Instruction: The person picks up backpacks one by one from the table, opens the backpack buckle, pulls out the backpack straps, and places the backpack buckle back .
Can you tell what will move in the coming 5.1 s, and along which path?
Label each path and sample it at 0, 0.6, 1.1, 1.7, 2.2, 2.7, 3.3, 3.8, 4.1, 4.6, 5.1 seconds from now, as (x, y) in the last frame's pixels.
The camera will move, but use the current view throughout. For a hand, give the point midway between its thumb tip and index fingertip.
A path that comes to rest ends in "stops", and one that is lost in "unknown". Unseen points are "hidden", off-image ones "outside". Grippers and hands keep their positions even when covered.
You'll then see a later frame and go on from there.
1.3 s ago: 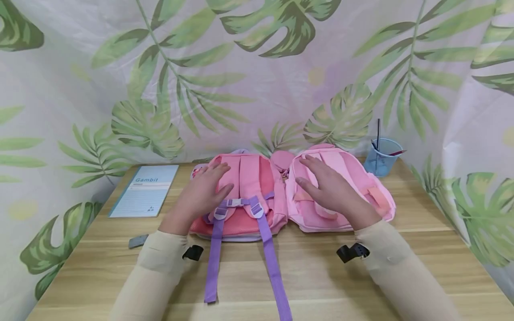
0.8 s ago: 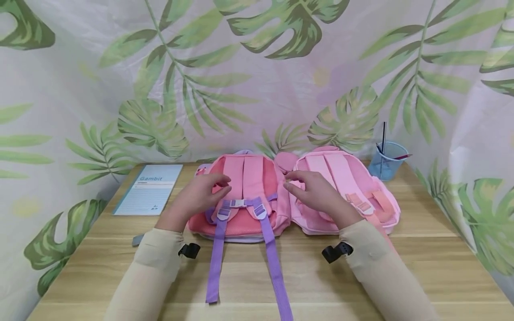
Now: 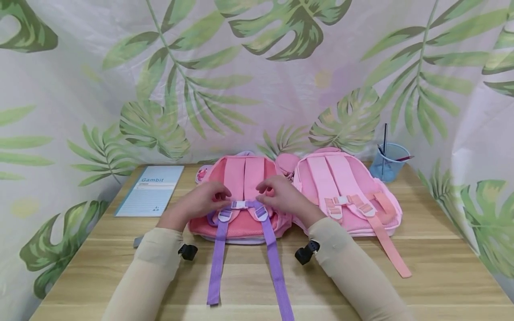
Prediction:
left hand: (222, 201) (226, 204) (227, 206) (227, 206) (227, 204) (225, 204) (225, 203) (225, 202) (223, 199) (219, 191) (217, 190)
right hand: (248, 194) (236, 202) (235, 205) (236, 205) (237, 202) (236, 194) (244, 201) (241, 201) (235, 201) (231, 201) (229, 197)

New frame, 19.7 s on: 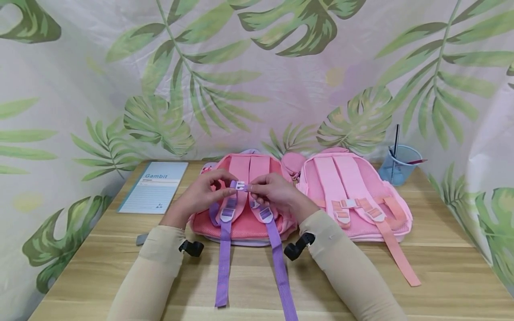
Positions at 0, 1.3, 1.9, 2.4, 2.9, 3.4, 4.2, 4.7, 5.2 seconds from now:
left hand: (228, 188) (229, 196) (229, 200) (230, 205) (230, 200) (229, 185) stops

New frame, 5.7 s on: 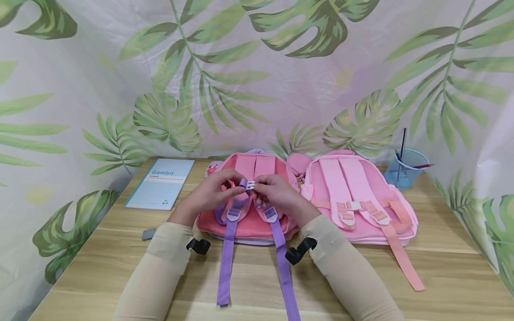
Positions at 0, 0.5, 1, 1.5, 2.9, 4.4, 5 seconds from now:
left hand: (237, 187) (238, 187) (235, 196) (237, 203) stops
right hand: (242, 188) (245, 184) (245, 187) (245, 187) (260, 181) (287, 200) (289, 204)

